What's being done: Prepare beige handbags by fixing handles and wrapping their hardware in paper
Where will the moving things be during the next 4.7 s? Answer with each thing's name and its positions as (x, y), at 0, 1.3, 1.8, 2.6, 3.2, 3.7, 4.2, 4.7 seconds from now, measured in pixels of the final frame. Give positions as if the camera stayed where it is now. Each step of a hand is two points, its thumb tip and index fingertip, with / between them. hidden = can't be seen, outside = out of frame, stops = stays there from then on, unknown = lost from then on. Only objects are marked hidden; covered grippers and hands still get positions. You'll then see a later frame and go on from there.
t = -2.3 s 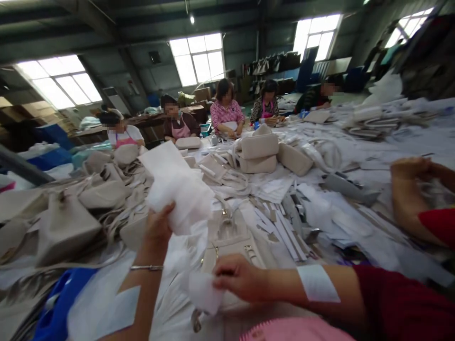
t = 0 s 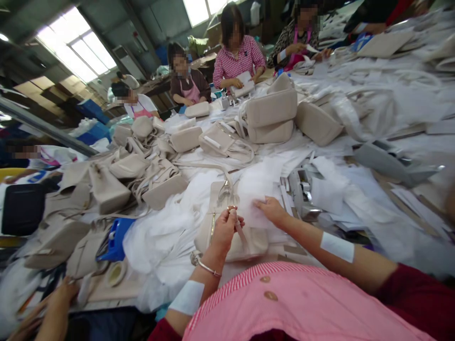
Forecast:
beige handbag with gold zipper: (235, 232) (234, 232) (235, 233) (233, 233) (233, 233) (228, 232) stops
white paper sheet: (247, 201) (236, 203) (236, 204) (234, 201) (234, 205) (236, 210) (236, 212) (239, 207)
left hand: (236, 212)/(238, 211) (232, 207)/(235, 204) (238, 209)/(236, 205) (228, 199)/(230, 199) (231, 209)/(232, 212) (232, 207)/(244, 209) (232, 208)/(244, 218) (237, 210)/(245, 218)
right hand: (253, 201)/(253, 204) (234, 205)/(235, 208) (235, 203)/(239, 210) (229, 205)/(232, 208) (233, 205)/(237, 210) (235, 206)/(240, 212) (242, 206)/(235, 210) (238, 205)/(233, 207)

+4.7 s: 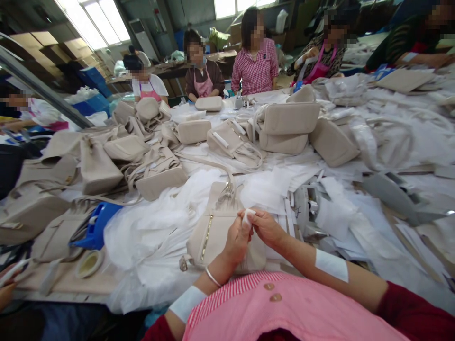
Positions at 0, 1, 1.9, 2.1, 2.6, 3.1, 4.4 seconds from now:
beige handbag with gold zipper: (225, 239) (232, 239) (228, 241) (228, 241) (224, 238) (224, 239) (235, 242)
white paper sheet: (247, 217) (259, 222) (268, 226) (269, 230) (279, 239) (279, 238) (260, 232)
left hand: (246, 220)/(252, 229) (259, 226)/(259, 233) (267, 234)/(267, 234) (269, 237)/(267, 233) (273, 244)/(272, 237) (272, 243)/(273, 237) (262, 226)/(264, 233)

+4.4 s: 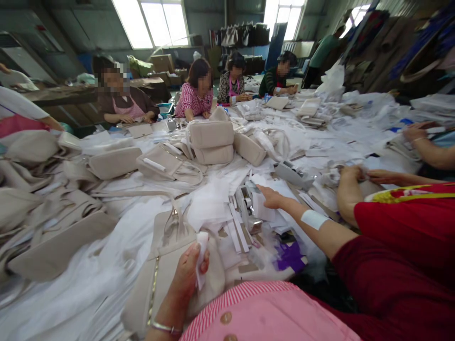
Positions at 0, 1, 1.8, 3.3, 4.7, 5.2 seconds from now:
beige handbag with gold zipper: (174, 279) (174, 264) (168, 272) (164, 281) (173, 275) (173, 274)
stack of white wrapping papers: (210, 204) (204, 213) stops
white paper sheet: (201, 252) (195, 243) (202, 243) (202, 247) (202, 239) (207, 238)
left hand: (201, 245)/(207, 250) (195, 238)/(201, 246) (195, 257)/(206, 258) (194, 265)/(206, 271) (202, 257)/(205, 263) (204, 260)/(205, 270)
right hand: (266, 203)/(256, 186) (213, 197)/(213, 192) (198, 232)/(201, 236) (196, 258)/(201, 258) (255, 215)/(258, 220) (259, 231)/(260, 234)

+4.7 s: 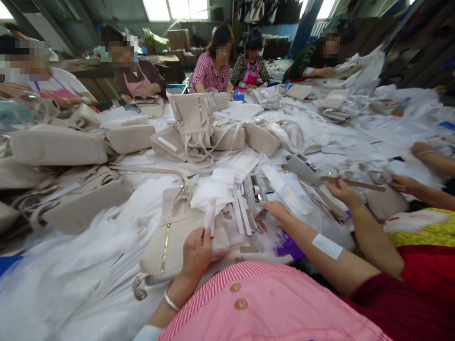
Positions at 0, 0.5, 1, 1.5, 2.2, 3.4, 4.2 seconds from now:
beige handbag with gold zipper: (182, 242) (182, 241) (175, 244) (176, 245) (178, 247) (178, 257) (168, 255)
white paper sheet: (210, 216) (214, 216) (222, 218) (227, 220) (213, 224) (206, 232) (201, 230)
left hand: (209, 231)/(211, 237) (211, 234)/(210, 242) (215, 238)/(215, 239) (215, 241)/(218, 233) (209, 237)/(215, 236) unknown
right hand: (261, 201)/(264, 207) (264, 217)/(265, 220) (222, 235)/(227, 245) (220, 234)/(223, 243) (213, 234)/(215, 233) (204, 243)/(206, 248) (152, 266)/(152, 270)

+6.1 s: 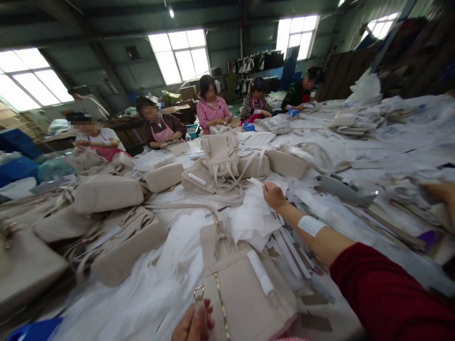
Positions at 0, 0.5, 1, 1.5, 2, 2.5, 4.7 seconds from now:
beige handbag with gold zipper: hidden (233, 325) (231, 332) (228, 335) (230, 327) (226, 326) (243, 300)
white paper sheet: (256, 188) (204, 274) (205, 306) (199, 306) (200, 305) (201, 294) (217, 289)
right hand: (263, 190)/(260, 188) (215, 279)/(208, 267) (216, 316)/(200, 307) (203, 323)/(197, 315) (195, 313)/(195, 302) (196, 300)/(200, 288) (312, 224)/(314, 229)

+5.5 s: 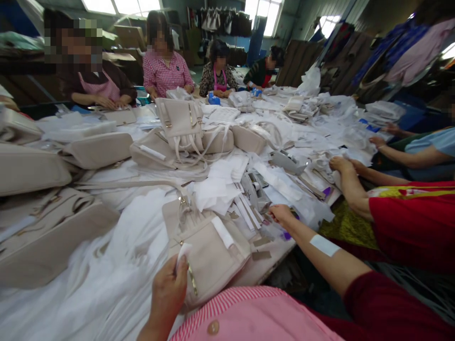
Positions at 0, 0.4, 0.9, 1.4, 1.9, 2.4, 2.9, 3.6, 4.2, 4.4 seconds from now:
beige handbag with gold zipper: (208, 256) (205, 260) (199, 261) (200, 260) (195, 261) (191, 266) (196, 262) (198, 262) (203, 257) (205, 253)
white paper sheet: (183, 254) (185, 255) (188, 259) (185, 261) (178, 264) (175, 263) (181, 266) (182, 265) (182, 262) (181, 258)
left hand: (186, 256)/(189, 262) (185, 263)/(187, 267) (185, 271)/(184, 259) (182, 263)/(186, 267) (176, 264)/(187, 262) (170, 272)/(181, 254) (178, 286)/(175, 300) (176, 288)/(186, 285) (176, 286)/(183, 293) (175, 281)/(179, 281)
right hand: (268, 207)/(270, 213) (221, 236)/(226, 242) (188, 261)/(193, 269) (189, 260)/(186, 257) (181, 259)/(186, 265) (175, 263)/(181, 265) (181, 254)/(189, 259) (177, 283)/(178, 278) (185, 272)/(183, 269) (233, 207)/(232, 203)

